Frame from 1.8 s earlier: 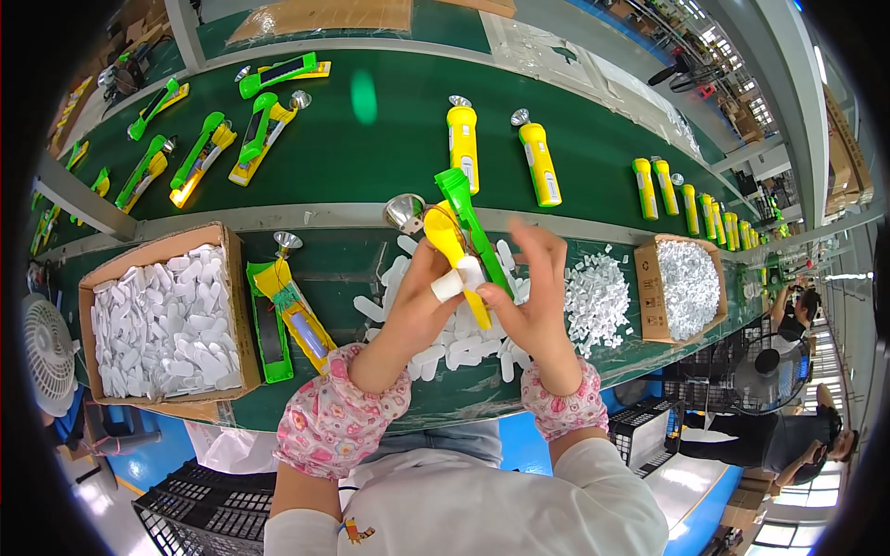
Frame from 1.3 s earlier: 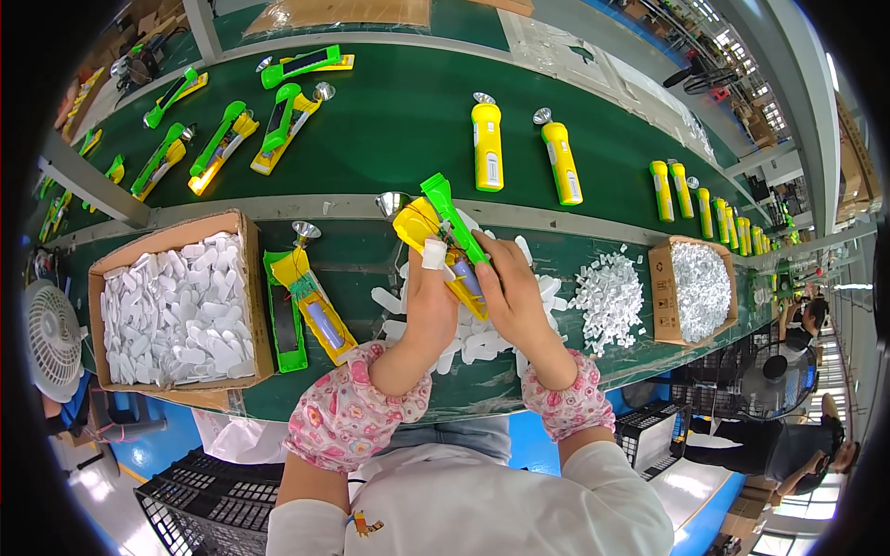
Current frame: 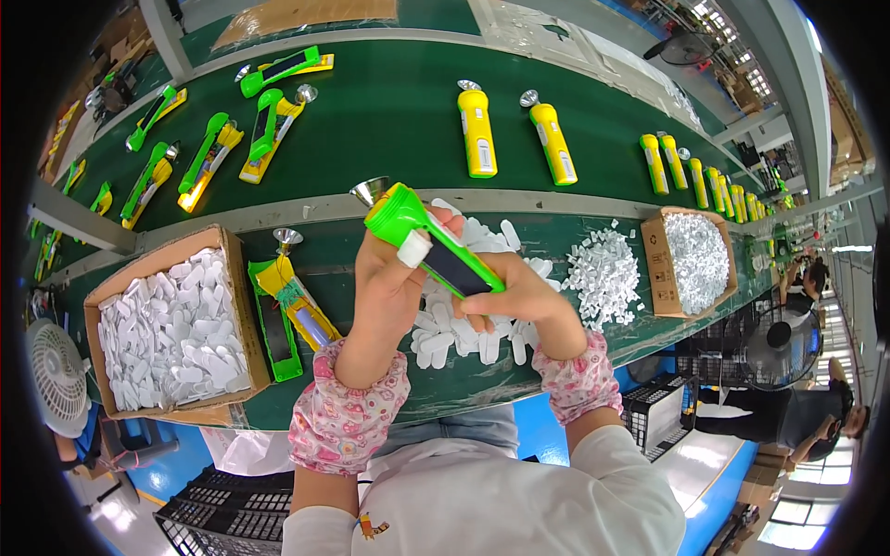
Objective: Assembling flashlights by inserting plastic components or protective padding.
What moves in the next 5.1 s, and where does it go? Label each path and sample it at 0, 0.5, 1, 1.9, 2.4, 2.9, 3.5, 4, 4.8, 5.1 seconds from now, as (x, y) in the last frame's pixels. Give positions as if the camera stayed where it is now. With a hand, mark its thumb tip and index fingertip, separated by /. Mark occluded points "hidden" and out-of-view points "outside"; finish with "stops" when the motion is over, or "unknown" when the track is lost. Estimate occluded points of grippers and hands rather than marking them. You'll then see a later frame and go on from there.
yellow and green flashlight: (431, 243) (424, 230) (435, 252) (495, 261) (494, 262) (472, 264) (434, 127) (490, 128) stops
yellow and green flashlight: (292, 311) (292, 311) (292, 311) (292, 311) (292, 311) (292, 311) (292, 311) (298, 313) (387, 352) (408, 350)
left hand: (416, 236)/(424, 205) (386, 202)/(430, 207) (427, 219)/(469, 226) (478, 274)/(475, 240) (477, 279)/(471, 243) (465, 251)/(462, 228) (382, 269)/(329, 229) (306, 352)/(278, 336) (362, 348)/(362, 307) (377, 349)/(394, 300)
right hand: (462, 315)/(445, 286) (606, 213)/(617, 204) (616, 224)/(615, 218) (506, 270)/(506, 258) (490, 270)/(507, 218) (480, 266)/(490, 220) (436, 156)/(457, 125) (314, 339)/(320, 298) (403, 374)/(426, 294) (444, 315)/(457, 241)

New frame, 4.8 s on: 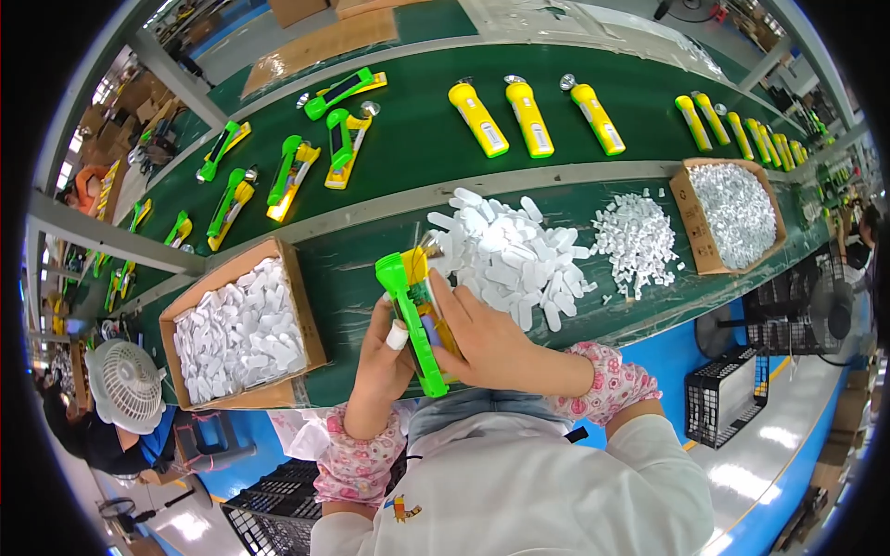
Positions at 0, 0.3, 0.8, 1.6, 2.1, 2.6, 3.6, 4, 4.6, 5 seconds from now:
yellow and green flashlight: (417, 320) (433, 316) (439, 314) (452, 220) (447, 223) (470, 223) (452, 227) (437, 225) (441, 224) (450, 228)
white oval plastic cover: hidden hidden hidden (527, 198) (476, 225) (468, 235) hidden hidden hidden hidden
left hand: (397, 319)/(401, 288) (404, 314)/(426, 278) (412, 305)/(420, 270) (435, 215)/(470, 208) (443, 216)/(451, 198) (448, 234)/(474, 202) (427, 220)/(443, 205) (421, 219)/(430, 198) (440, 217)/(437, 197) (434, 216)/(453, 197)
right hand: (437, 341)/(447, 267) (471, 286)/(471, 219) (523, 220)/(519, 186) (531, 204)/(528, 196) (488, 226)/(484, 212) (478, 244)/(475, 226) (482, 246)/(481, 203) (480, 227)/(475, 211) (473, 237)/(473, 217) (477, 252)/(474, 215)

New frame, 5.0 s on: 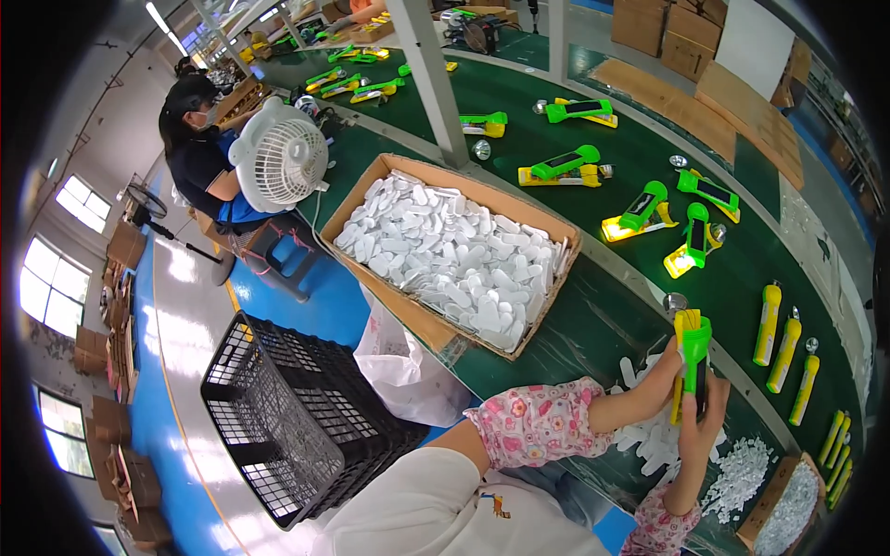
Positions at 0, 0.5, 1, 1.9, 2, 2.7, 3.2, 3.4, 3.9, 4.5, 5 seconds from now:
yellow and green flashlight: (691, 364) (707, 354) (690, 340) (707, 347) (705, 346) (720, 371) (734, 397) (735, 394) (738, 398) (726, 417) (770, 352)
left hand: (683, 341)/(698, 338) (680, 337)/(694, 332) (676, 344)/(685, 337) (670, 319)/(687, 338) (665, 312)/(683, 332) (678, 334)/(690, 349) (693, 393)/(704, 370) (691, 402)/(703, 374) (699, 400)/(701, 391) (694, 408)/(699, 400) (765, 326)/(758, 327)
right hand: (686, 396)/(704, 368) (703, 380)/(705, 364) (667, 375)/(694, 345) (702, 422)/(730, 389) (731, 419)/(751, 396) (750, 444)/(750, 445) (707, 407)/(716, 397) (703, 406)/(712, 399) (736, 396)/(722, 391) (747, 378)/(731, 363) (721, 367)/(746, 339)

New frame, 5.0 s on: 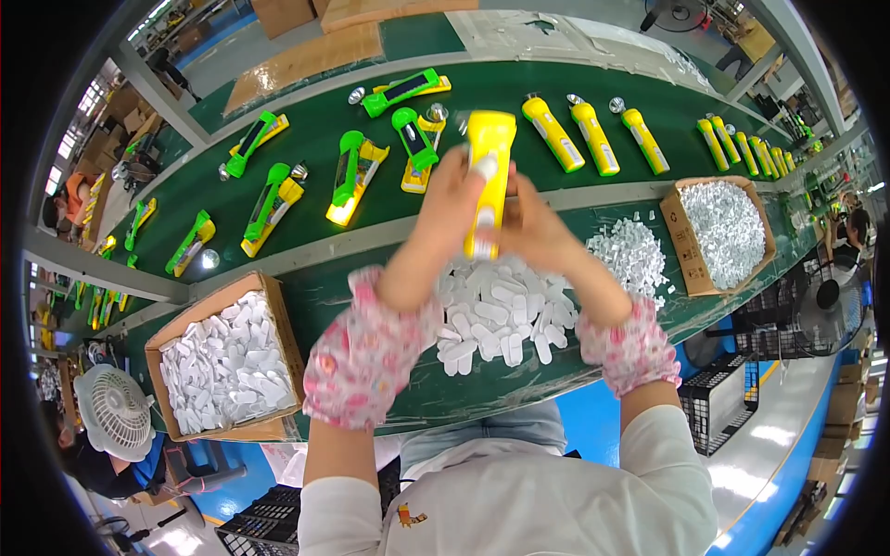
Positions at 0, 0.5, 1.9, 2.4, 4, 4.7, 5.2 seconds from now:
yellow and green flashlight: (487, 183) (502, 134) (555, 133) stops
yellow and green flashlight: (417, 147) (422, 136) (420, 246) (416, 240) (407, 250) (415, 254) (407, 268)
left hand: (482, 158)/(487, 161) (439, 162)/(403, 142) (413, 226)/(445, 225) (398, 226)/(442, 220) (440, 276)/(428, 230) (391, 263)/(420, 231) (392, 263)/(398, 245)
right hand: (478, 233)/(492, 179) (488, 167)/(501, 155) (477, 220)/(487, 214) (465, 230)/(463, 226) (427, 253)/(422, 237) (454, 268)/(456, 216) (457, 288)/(445, 252)

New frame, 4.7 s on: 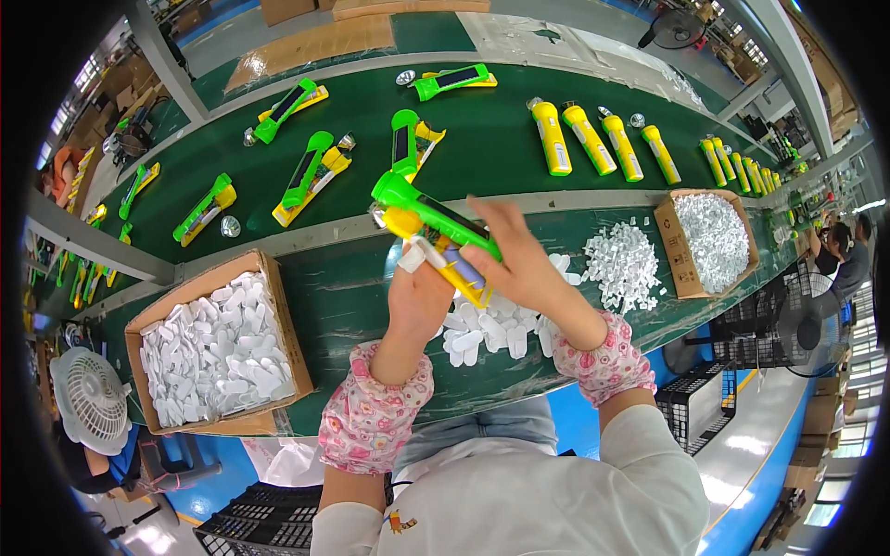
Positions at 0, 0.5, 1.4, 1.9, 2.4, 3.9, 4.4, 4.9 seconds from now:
yellow and green flashlight: (434, 236) (414, 247) (462, 245) (417, 256) (450, 255) (481, 232) (550, 145) (550, 146)
yellow and green flashlight: (410, 145) (410, 145) (410, 145) (410, 145) (410, 145) (410, 145) (454, 136) (456, 227)
left hand: (408, 244)/(437, 215) (405, 246)/(411, 228) (377, 243)/(395, 216) (381, 226)/(410, 237) (408, 237)/(437, 232) (458, 215)/(473, 203) (461, 170)/(433, 135) (465, 224)/(471, 230)
right hand: (471, 253)/(475, 203) (473, 273)/(462, 238) (465, 294)/(451, 261) (605, 228)/(613, 224) (552, 228)/(552, 220) (472, 298)/(477, 220) (532, 176)/(541, 165) (553, 276)/(549, 260)

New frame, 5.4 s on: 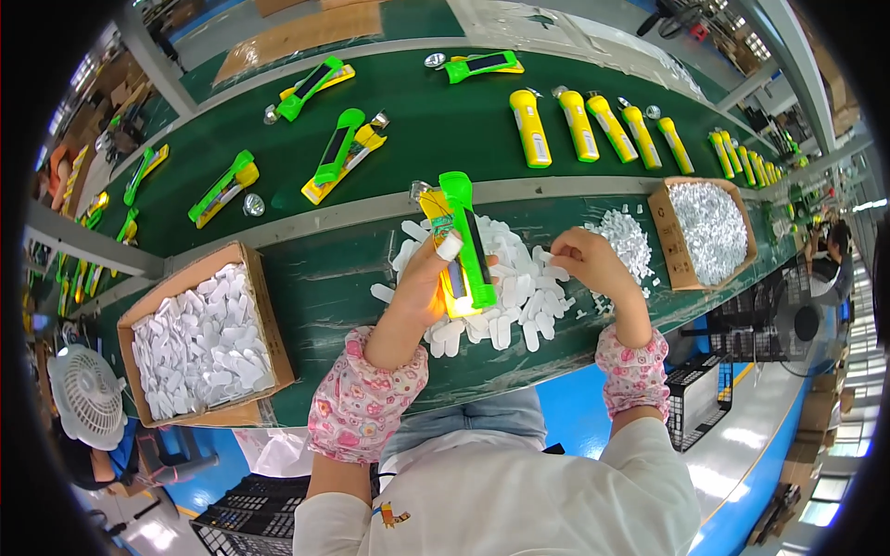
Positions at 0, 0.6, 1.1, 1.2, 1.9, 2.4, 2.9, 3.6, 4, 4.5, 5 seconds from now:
yellow and green flashlight: (459, 246) (456, 237) (468, 233) (466, 230) (446, 236) (417, 239) (414, 236) (412, 232) (388, 239) (453, 245) (465, 249)
white oval plastic cover: (547, 257) (459, 233) (474, 241) hidden hidden hidden hidden (396, 222) hidden hidden hidden
small white switch piece: hidden hidden hidden hidden hidden hidden hidden hidden (577, 232) (519, 237) (474, 247)
left hand: (449, 236)/(467, 225) (433, 227)/(464, 206) (460, 253)/(468, 217) (461, 251)/(470, 217) (427, 225)/(455, 212) (414, 238)/(422, 220) (417, 230)/(428, 213) (368, 219)/(416, 214) (355, 212)/(393, 215) (440, 232)/(455, 219) (468, 263)/(457, 223)
right hand: (556, 264)/(558, 257) (466, 242)/(468, 219) (453, 225)/(452, 184) (438, 208)/(439, 173) (460, 257)/(494, 185) (454, 274)/(454, 232) (449, 281)/(444, 234) (451, 286)/(436, 258) (577, 240)/(579, 230) (521, 244)/(521, 231) (482, 250)/(486, 243)

